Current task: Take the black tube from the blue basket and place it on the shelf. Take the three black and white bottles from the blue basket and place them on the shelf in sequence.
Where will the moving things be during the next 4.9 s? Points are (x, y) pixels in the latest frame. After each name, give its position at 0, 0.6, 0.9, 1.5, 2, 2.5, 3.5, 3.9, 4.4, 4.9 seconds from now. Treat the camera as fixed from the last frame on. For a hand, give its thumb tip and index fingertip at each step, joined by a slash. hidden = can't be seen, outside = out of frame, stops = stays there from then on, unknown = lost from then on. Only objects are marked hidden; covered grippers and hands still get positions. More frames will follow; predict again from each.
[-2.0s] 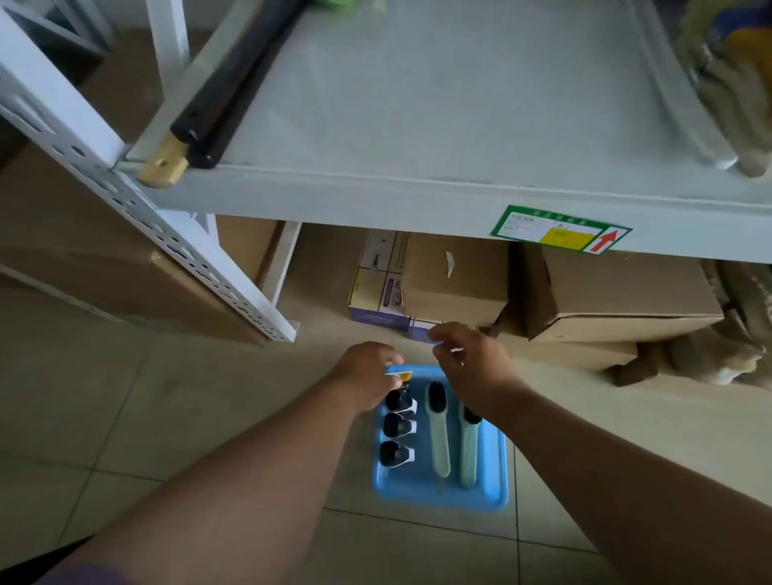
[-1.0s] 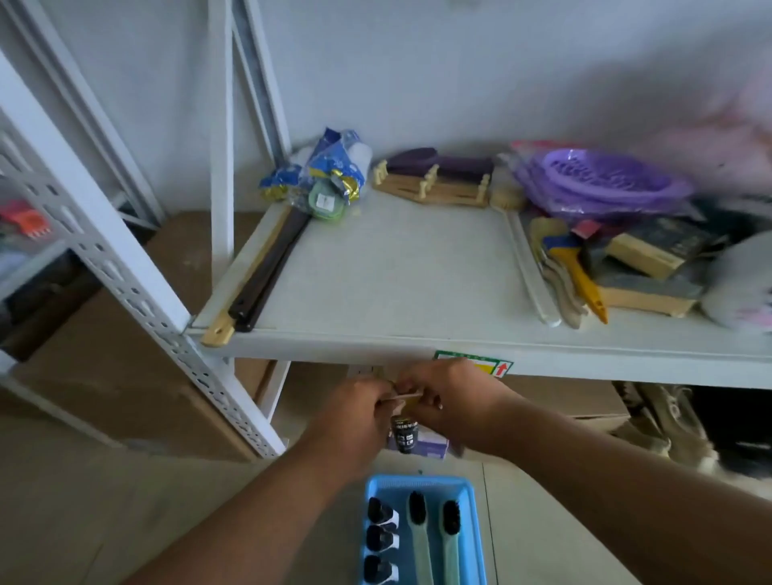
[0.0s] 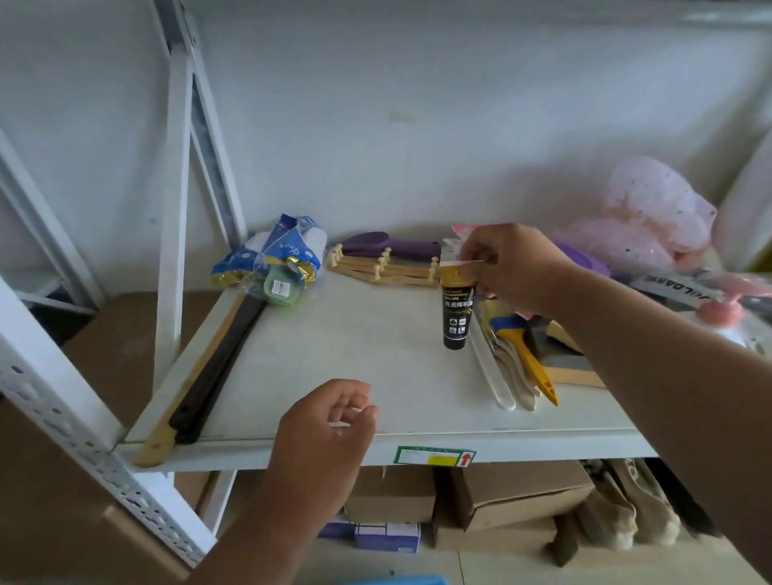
black and white bottle: outside outside outside outside outside outside (331, 457) (328, 295) (332, 281) (327, 280)
left hand: (368, 405)/(371, 387) (365, 413)/(373, 400) (364, 416)/(373, 404) (367, 434)/(378, 431) outside/(343, 564) outside (344, 422)/(335, 360) (336, 333)/(337, 316) (330, 318)/(332, 297) (326, 315)/(329, 291)
right hand: (466, 268)/(463, 266) (470, 283)/(463, 278) (471, 283)/(468, 283) (443, 323)/(430, 303) (369, 573)/(352, 535) outside/(367, 581) (343, 437)/(341, 387) (331, 288)/(330, 252) (352, 314)/(354, 302) (347, 312)/(349, 301)

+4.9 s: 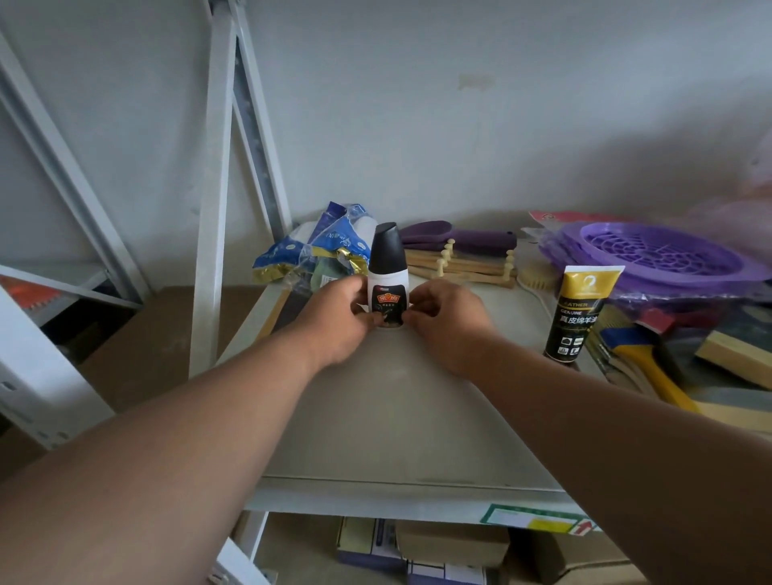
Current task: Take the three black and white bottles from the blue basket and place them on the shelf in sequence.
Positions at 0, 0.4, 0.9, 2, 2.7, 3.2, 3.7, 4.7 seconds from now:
black and white bottle: outside outside outside outside outside (470, 331) (464, 288) (457, 278)
left hand: (383, 319)/(386, 289) (368, 325)/(359, 281) (367, 459)/(364, 444) outside outside (454, 253)/(473, 221) (426, 348)/(417, 332) (425, 326)/(431, 323)
right hand: (409, 316)/(411, 302) (409, 323)/(414, 306) (386, 519)/(377, 509) outside outside (464, 396)/(467, 301) (461, 320)/(468, 297) (463, 318)/(459, 288)

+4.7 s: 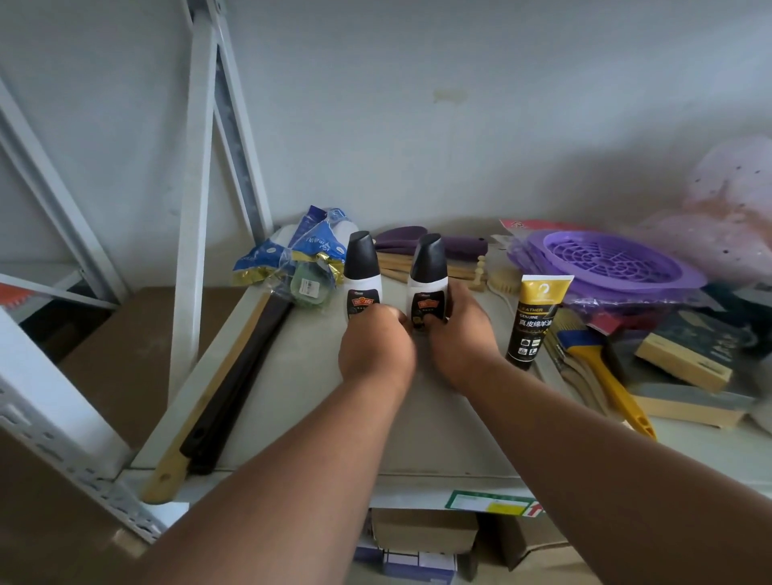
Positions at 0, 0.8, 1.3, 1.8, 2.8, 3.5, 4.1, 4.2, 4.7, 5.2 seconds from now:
black and white bottle: outside outside outside outside (494, 298) (483, 275) (473, 280) stops
left hand: (399, 327)/(405, 325) outside outside outside (471, 346)/(474, 318) (451, 380)/(431, 381) (446, 396)/(429, 395) (446, 396)/(429, 394) (446, 396)/(429, 395) (440, 404)/(423, 386)
right hand: (434, 321)/(431, 292) outside outside outside (484, 278)/(482, 228) (483, 255)/(480, 228) (478, 261)/(472, 234) (476, 262)/(471, 236) (474, 262)/(470, 235) (464, 231)/(467, 189)

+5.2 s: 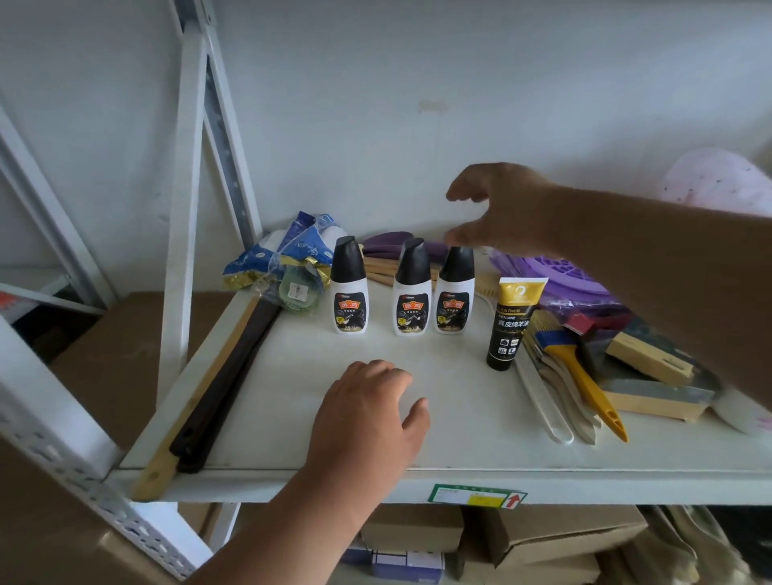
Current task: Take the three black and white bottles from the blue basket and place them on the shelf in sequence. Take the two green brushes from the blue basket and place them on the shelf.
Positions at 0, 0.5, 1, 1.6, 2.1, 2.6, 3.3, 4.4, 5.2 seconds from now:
green brush with black bristles: outside outside outside outside outside outside (371, 383) stops
left hand: (423, 401)/(407, 384) (387, 514)/(382, 496) outside outside outside outside (369, 418)/(363, 392) (380, 554)/(381, 567) outside
right hand: (444, 236)/(447, 196) (374, 512)/(362, 490) outside outside outside outside (362, 398)/(381, 411) (393, 543)/(380, 545) outside

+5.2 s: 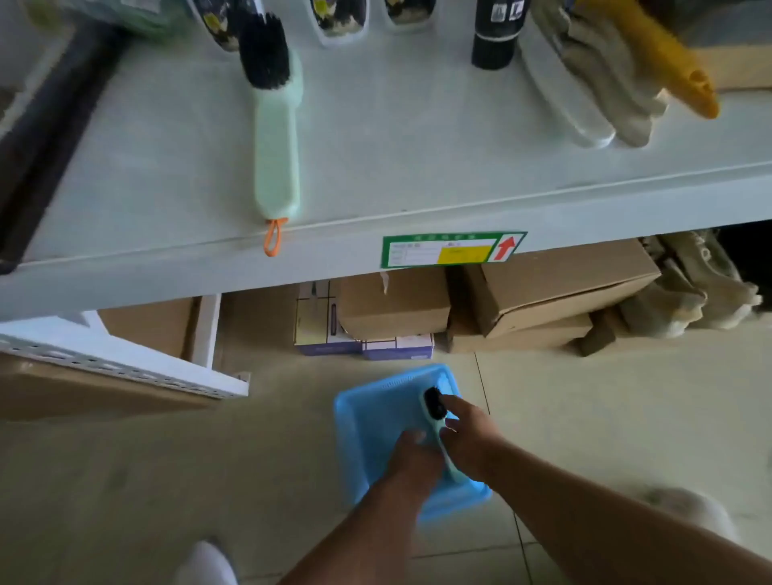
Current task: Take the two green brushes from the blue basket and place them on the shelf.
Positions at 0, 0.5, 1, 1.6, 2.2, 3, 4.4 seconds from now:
black and white bottle: (338, 14) (338, 14) (338, 14) (338, 14) (338, 14) outside (374, 5)
green brush with black bristles: (443, 434) (419, 423) (402, 425) (430, 256) (412, 86) (407, 101) (407, 101)
left hand: (435, 445)/(437, 438) (433, 428)/(443, 432) (420, 419)/(434, 399) (486, 423)/(461, 270) (421, 163)/(441, 119) (354, 112)/(336, 52) (298, 133)/(278, 94)
right hand: (444, 438)/(439, 403) (432, 427)/(420, 424) (399, 413)/(397, 428) (457, 164)/(425, 213) (416, 50)/(433, 40) outside outside

